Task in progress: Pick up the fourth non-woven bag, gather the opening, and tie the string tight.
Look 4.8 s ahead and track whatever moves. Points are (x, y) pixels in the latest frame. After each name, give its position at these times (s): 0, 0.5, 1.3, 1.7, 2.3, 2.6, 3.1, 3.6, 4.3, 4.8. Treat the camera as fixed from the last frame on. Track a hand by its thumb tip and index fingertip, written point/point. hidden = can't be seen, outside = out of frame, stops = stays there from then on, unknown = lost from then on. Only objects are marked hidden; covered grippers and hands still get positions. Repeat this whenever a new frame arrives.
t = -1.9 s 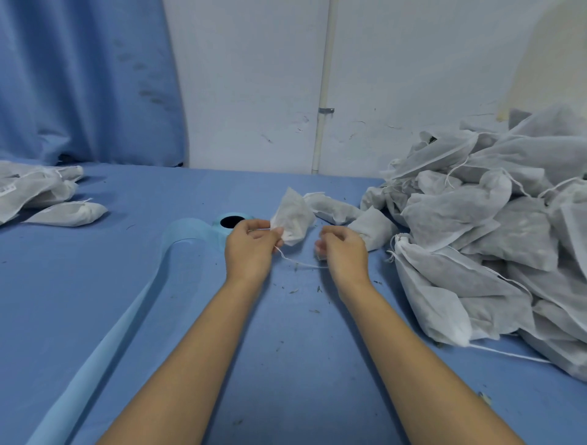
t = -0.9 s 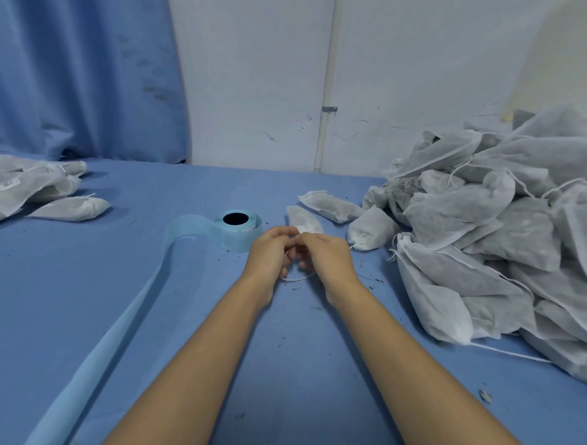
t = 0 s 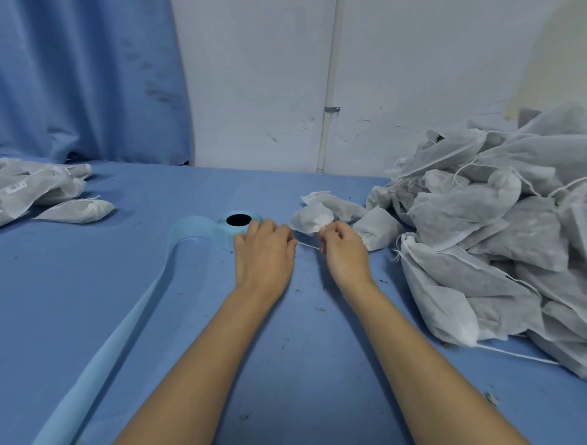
white non-woven drawstring bag: (311, 219) (283, 218) (310, 236) (312, 230) (309, 227) (307, 232) (300, 235) (298, 237) (283, 235) (277, 227)
left hand: (290, 229)/(287, 233) (301, 231)/(309, 232) (284, 225)/(288, 233) (297, 231)/(299, 237) (300, 236)/(306, 240) (301, 235)/(305, 241) (282, 227)/(288, 232) (284, 234)/(288, 241) (256, 225)/(248, 201) (247, 217)/(246, 201)
right hand: (326, 231)/(320, 241) (319, 236)/(310, 219) (302, 234)/(299, 230) (300, 242)/(302, 245) (314, 231)/(314, 232) (320, 221)/(321, 220) (299, 239)/(300, 245) (305, 235)/(309, 237) (315, 232)/(317, 234) (302, 232)/(304, 232)

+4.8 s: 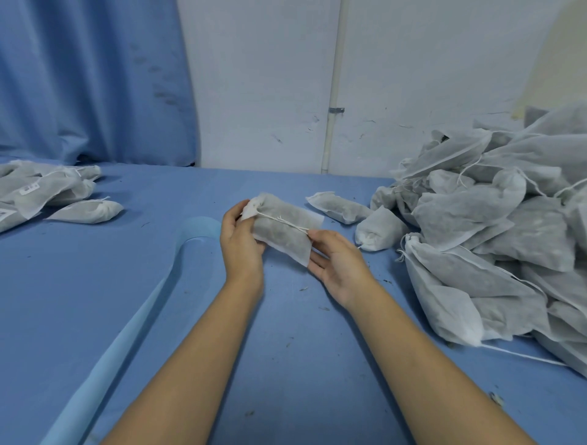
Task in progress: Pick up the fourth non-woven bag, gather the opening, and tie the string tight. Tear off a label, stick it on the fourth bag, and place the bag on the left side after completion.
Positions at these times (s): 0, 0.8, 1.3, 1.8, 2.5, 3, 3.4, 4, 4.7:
white non-woven drawstring bag: (282, 227) (254, 238) (248, 244) (237, 242) (249, 244) (248, 242) (249, 238) (269, 230) (291, 210)
white barcode label: hidden hidden hidden hidden (276, 232) (276, 233) (288, 234) (279, 249) (291, 232)
left hand: (252, 217)/(252, 202) (250, 236)/(249, 235) (235, 242)/(235, 248) (228, 238)/(226, 246) (240, 242)/(237, 241) (240, 240)/(240, 237) (242, 236)/(246, 224) (275, 232)/(273, 219) (284, 216)/(290, 221)
right hand: (307, 232)/(308, 232) (302, 245)/(299, 244) (280, 241)/(280, 225) (259, 233)/(263, 221) (265, 234)/(281, 226) (268, 235)/(282, 231) (300, 230)/(294, 226) (282, 243)/(291, 214) (290, 225)/(293, 221)

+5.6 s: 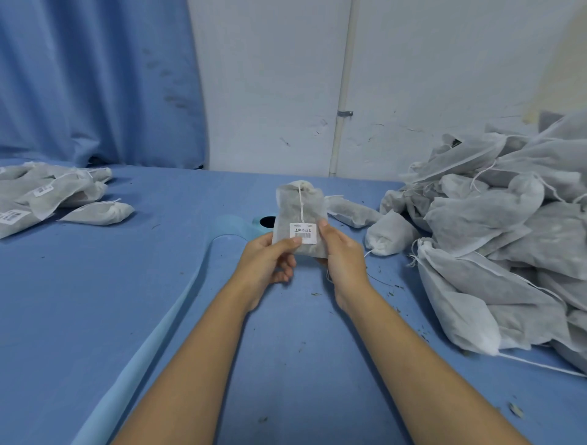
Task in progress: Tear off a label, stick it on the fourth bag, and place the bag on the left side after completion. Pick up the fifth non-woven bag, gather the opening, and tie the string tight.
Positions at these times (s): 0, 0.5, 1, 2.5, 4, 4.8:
white non-woven drawstring bag: (301, 218) (111, 181) stops
white non-woven drawstring bag: (390, 234) (390, 234) (382, 226) (327, 226) (332, 228) (335, 243)
white barcode label: (303, 233) (211, 204) (104, 170) stops
left hand: (298, 237)/(299, 240) (307, 230)/(302, 203) (311, 247)/(321, 236) (319, 257)/(331, 237) (326, 231)/(334, 235) (314, 232)/(318, 242)
right hand: (321, 221)/(308, 228) (334, 244)/(335, 232) (355, 248)/(362, 237) (323, 237)/(317, 237) (342, 247)/(334, 220) (330, 234)/(329, 226)

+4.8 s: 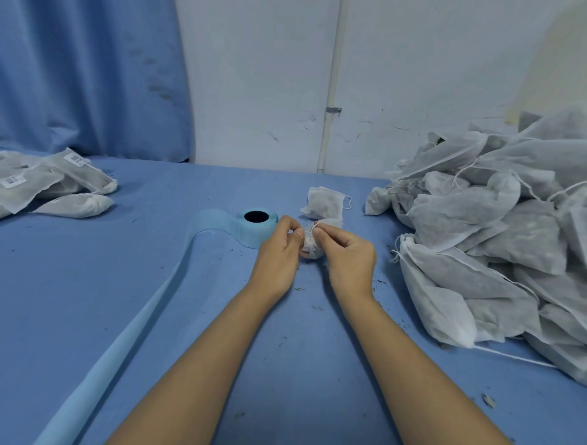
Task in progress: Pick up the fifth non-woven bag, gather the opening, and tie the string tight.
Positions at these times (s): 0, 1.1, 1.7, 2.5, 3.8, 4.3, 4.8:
white non-woven drawstring bag: (319, 238) (317, 234) (306, 241) (311, 241) (276, 215) (274, 213) (235, 229)
left hand: (298, 227)/(302, 237) (288, 229)/(299, 234) (287, 235)/(295, 240) (298, 242)/(303, 248) (248, 200)/(256, 213) (287, 210)/(289, 217) (237, 231)/(233, 227)
right hand: (314, 229)/(314, 221) (301, 236)/(290, 237) (318, 225)/(315, 221) (321, 221)/(330, 205) (295, 231)/(296, 230) (292, 229)/(293, 232) (292, 240)/(289, 229)

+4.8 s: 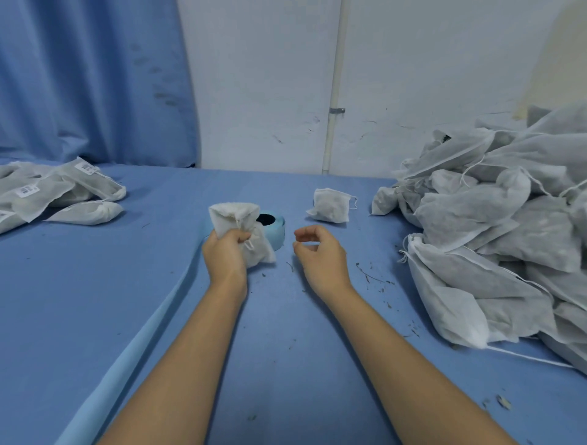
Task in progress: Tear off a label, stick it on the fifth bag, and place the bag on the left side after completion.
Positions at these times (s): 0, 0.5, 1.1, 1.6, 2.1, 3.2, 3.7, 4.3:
white non-woven drawstring bag: (242, 233) (244, 234) (249, 236) (247, 235) (253, 241) (261, 246) (252, 238) (268, 234)
blue label roll with trailing backing strip: (269, 230) (268, 227) (290, 234) (279, 229) (281, 230) (284, 229) (291, 241) (291, 241)
left hand: (244, 234)/(240, 230) (246, 240)/(239, 238) (249, 243)/(237, 242) (247, 242)/(237, 241) (249, 249)/(244, 246) (256, 253)/(256, 246) (255, 241)/(252, 232) (285, 235)/(282, 225)
right hand: (299, 243)/(295, 232) (273, 229)/(274, 219) (307, 230)/(298, 226) (274, 233)/(280, 222) (284, 244)/(279, 222) (281, 239)/(285, 244) (298, 244)/(302, 243) (288, 237)/(293, 220)

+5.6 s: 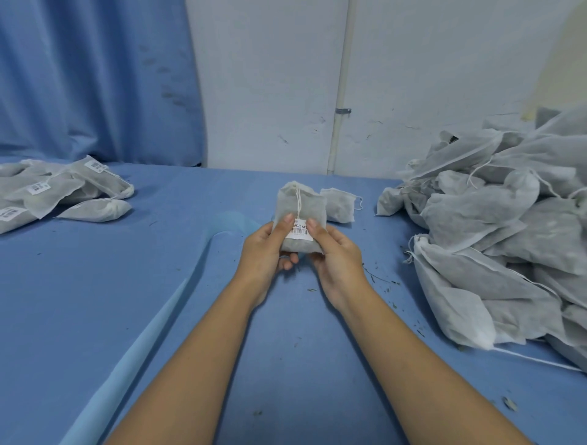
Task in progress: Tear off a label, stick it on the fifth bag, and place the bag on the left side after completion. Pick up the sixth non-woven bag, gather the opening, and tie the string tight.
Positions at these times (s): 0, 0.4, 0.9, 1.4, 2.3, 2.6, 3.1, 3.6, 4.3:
white non-woven drawstring bag: (300, 217) (298, 215) (145, 178) stops
white non-woven drawstring bag: (338, 206) (338, 206) (338, 206) (336, 201) (336, 212) (333, 211) (319, 212) (302, 217) (322, 212)
blue label roll with trailing backing strip: (298, 239) (298, 239) (298, 239) (298, 239) (296, 228) (270, 223) (272, 224) (264, 224) (264, 224)
white barcode label: (300, 229) (305, 230) (224, 210) (133, 187) stops
left hand: (291, 216)/(301, 230) (289, 219)/(292, 242) (272, 197)/(275, 193) (294, 183)/(307, 180) (285, 230)/(292, 212) (256, 222)/(260, 219) (253, 225)/(267, 199) (283, 229)/(287, 224) (301, 221)/(316, 238)
right hand: (307, 225)/(302, 227) (315, 222)/(306, 225) (325, 235)/(316, 226) (330, 229)/(329, 220) (343, 234)/(338, 223) (341, 237)/(336, 223) (330, 235)/(322, 222) (329, 224)/(319, 232) (330, 237)/(322, 212)

